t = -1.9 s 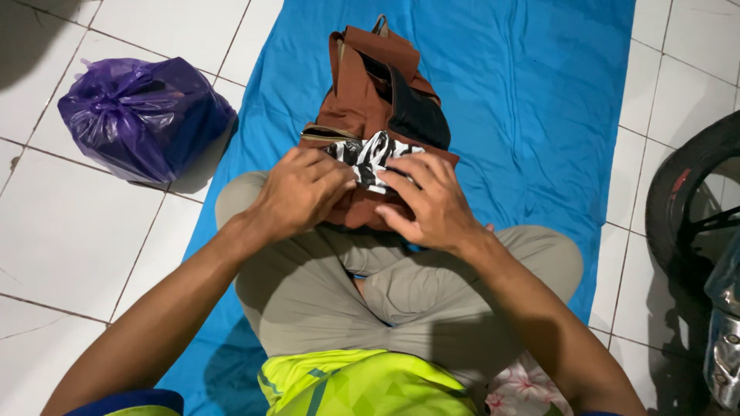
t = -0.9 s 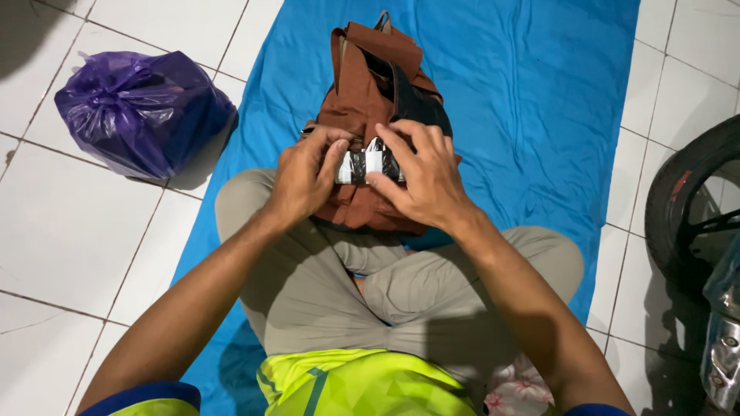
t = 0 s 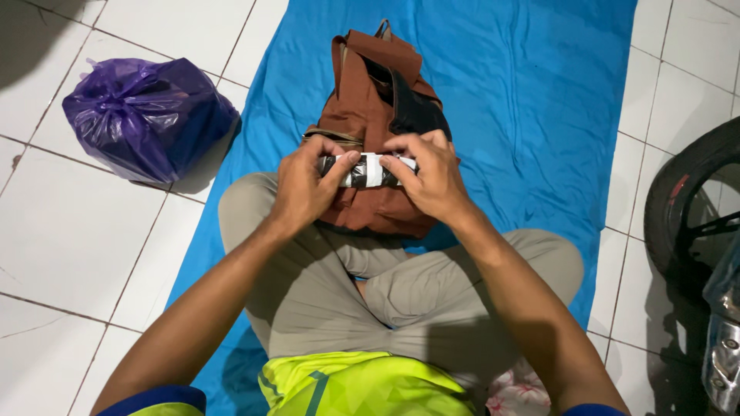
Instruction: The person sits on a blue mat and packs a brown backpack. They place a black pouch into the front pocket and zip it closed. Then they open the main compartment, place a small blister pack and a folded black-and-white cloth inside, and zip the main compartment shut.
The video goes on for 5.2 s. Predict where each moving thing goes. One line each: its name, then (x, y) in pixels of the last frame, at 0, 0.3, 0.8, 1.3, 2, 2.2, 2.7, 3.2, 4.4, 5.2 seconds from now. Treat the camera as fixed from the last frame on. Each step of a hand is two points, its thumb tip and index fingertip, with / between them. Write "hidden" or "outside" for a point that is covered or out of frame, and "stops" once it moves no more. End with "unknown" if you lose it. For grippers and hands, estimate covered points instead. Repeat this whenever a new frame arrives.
black-and-white striped plastic bag: (367, 170) (367, 171) (363, 181) (379, 159) (392, 181) (389, 195) (395, 197) (396, 181) (406, 163) (398, 165)
left hand: (355, 156)/(340, 158) (349, 159)/(326, 151) (351, 173)/(335, 167) (354, 164)/(341, 157) (385, 158)/(382, 168) (380, 160)/(378, 168) (395, 171)/(393, 164) (392, 159)/(385, 150) (407, 179)/(394, 148) (378, 153)/(390, 138)
right hand: (384, 161)/(390, 151) (380, 159)/(398, 135) (384, 174)/(403, 149) (406, 149)/(406, 135) (405, 156)/(405, 131) (404, 159)/(400, 145) (419, 170)/(400, 158) (407, 167)/(402, 138) (414, 165)/(415, 133) (421, 165)/(401, 142)

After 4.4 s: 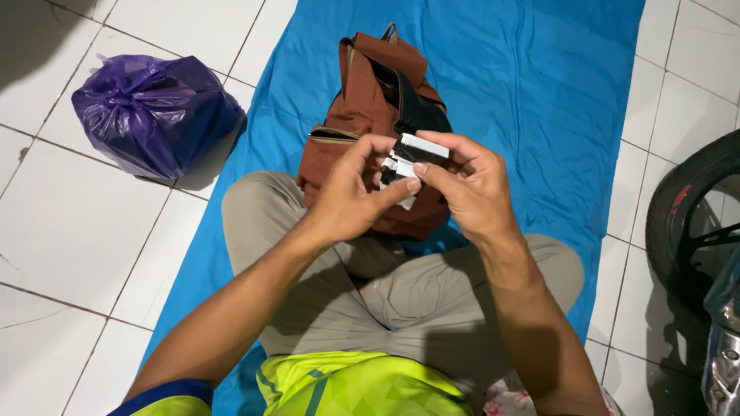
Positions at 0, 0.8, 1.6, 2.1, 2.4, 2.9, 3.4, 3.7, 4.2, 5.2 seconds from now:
black-and-white striped plastic bag: (410, 165) (403, 167) (409, 150) (393, 152) (358, 156) (341, 140) (320, 131) (382, 161) (367, 189) (375, 190)
brown backpack: (377, 131) (377, 131) (377, 131) (377, 131) (377, 131) (390, 137) (436, 121) (419, 125) (386, 123) (386, 132)
left hand: (411, 181)/(399, 150) (384, 155)/(396, 141) (406, 158)/(406, 127) (396, 154)/(394, 139) (359, 156)/(352, 144) (341, 139)/(340, 133) (327, 124)/(326, 121) (381, 146)/(392, 118) (378, 169)/(373, 132) (391, 167)/(383, 166)
right hand: (418, 168)/(420, 136) (425, 167)/(406, 145) (415, 163)/(416, 135) (458, 135)/(453, 121) (469, 155)/(459, 161) (435, 159)/(426, 158) (473, 147)/(474, 159) (419, 144)/(422, 156) (395, 179)/(397, 149) (416, 182)/(418, 169)

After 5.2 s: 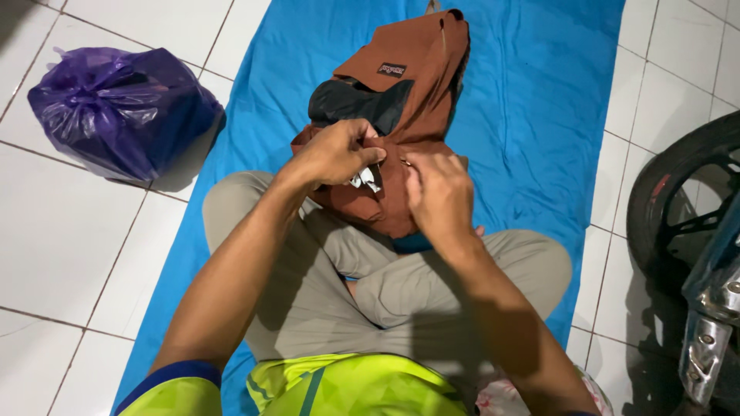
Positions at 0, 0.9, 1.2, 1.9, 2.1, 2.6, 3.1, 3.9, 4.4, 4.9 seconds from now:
black-and-white striped plastic bag: (367, 178) (358, 172) (391, 196) (378, 200) (377, 205) (407, 190) (407, 195) (407, 214) (404, 223) (404, 236)
brown backpack: (391, 125) (406, 110) (421, 108) (434, 112) (431, 114) (432, 114) (442, 114) (439, 112) (435, 113) (428, 105)
left hand: (382, 153)/(373, 153) (374, 149)/(362, 133) (411, 170)/(406, 157) (404, 176)/(399, 171) (404, 186)/(399, 182) (419, 154)/(421, 174) (413, 155)/(413, 175) (405, 157)/(403, 177) (410, 169)/(401, 186) (396, 182)/(393, 193)
right hand: (408, 169)/(410, 155) (453, 158)/(459, 150) (440, 158)/(447, 149) (431, 164)/(438, 156) (434, 167)/(441, 158) (429, 168)/(432, 153) (428, 164)/(431, 164) (416, 174)/(419, 181) (422, 172)/(422, 179) (418, 178)/(420, 183)

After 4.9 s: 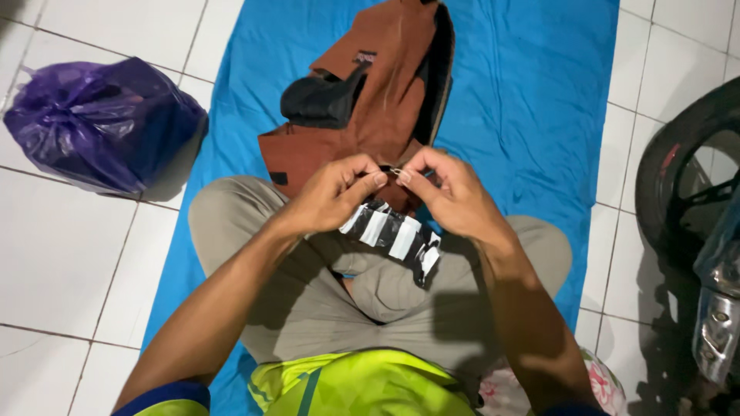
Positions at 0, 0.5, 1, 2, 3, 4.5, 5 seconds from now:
black-and-white striped plastic bag: (393, 236) (402, 231) (408, 199) (421, 175) (414, 188) (411, 185) (423, 185)
brown backpack: (367, 118) (367, 118) (360, 121) (369, 120) (379, 124) (378, 123) (392, 123)
left hand: (382, 180)/(381, 192) (389, 157)/(382, 182) (362, 146)/(354, 173) (391, 154)/(393, 176) (413, 173)/(421, 183) (408, 149)/(422, 165) (420, 171)/(429, 150)
right hand: (405, 176)/(408, 180) (406, 174)/(412, 174) (432, 155)/(432, 161) (439, 169)/(463, 123) (439, 178)/(426, 150) (421, 173)/(439, 156) (443, 186)/(449, 174)

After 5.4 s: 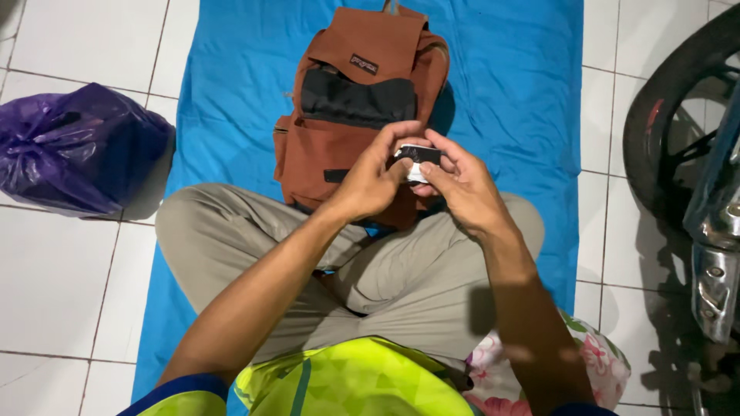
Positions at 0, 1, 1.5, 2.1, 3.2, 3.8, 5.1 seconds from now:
black-and-white striped plastic bag: (417, 162) (436, 153) (440, 159) (461, 150) (463, 148) (351, 128) (320, 155)
brown backpack: (358, 118) (358, 118) (358, 118) (358, 118) (355, 111) (317, 112) (304, 128)
left hand: (411, 161)/(420, 126) (428, 157)/(424, 151) (425, 154)/(413, 151) (443, 150)/(429, 142) (417, 173)/(424, 147) (323, 171)/(322, 159) (313, 188)/(306, 170)
right hand: (423, 166)/(427, 134) (437, 160)/(438, 143) (434, 164)/(433, 147) (458, 159)/(462, 131) (459, 159)/(462, 138) (349, 141)/(347, 116) (329, 158)/(325, 150)

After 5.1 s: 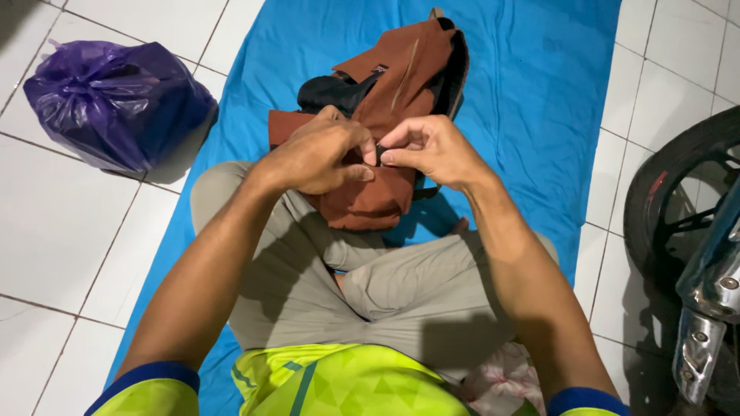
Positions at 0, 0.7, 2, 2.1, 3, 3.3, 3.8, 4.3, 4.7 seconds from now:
brown backpack: (370, 125) (370, 119) (370, 116) (370, 116) (380, 119) (379, 123) (387, 127) (388, 128) (408, 137)
left hand: (371, 182)/(367, 164) (386, 166)/(383, 130) (411, 154)/(408, 144) (411, 151)/(408, 144) (394, 134)/(389, 139) (401, 141)/(395, 145) (415, 148)/(405, 153) (422, 151)/(414, 157) (384, 136)/(375, 113)
right hand: (388, 157)/(385, 148) (421, 164)/(416, 136) (414, 158)/(420, 151) (420, 157)/(422, 142) (411, 158)/(419, 136) (406, 159)/(414, 151) (422, 169)/(433, 165) (437, 171)/(445, 169) (464, 185)/(470, 178)

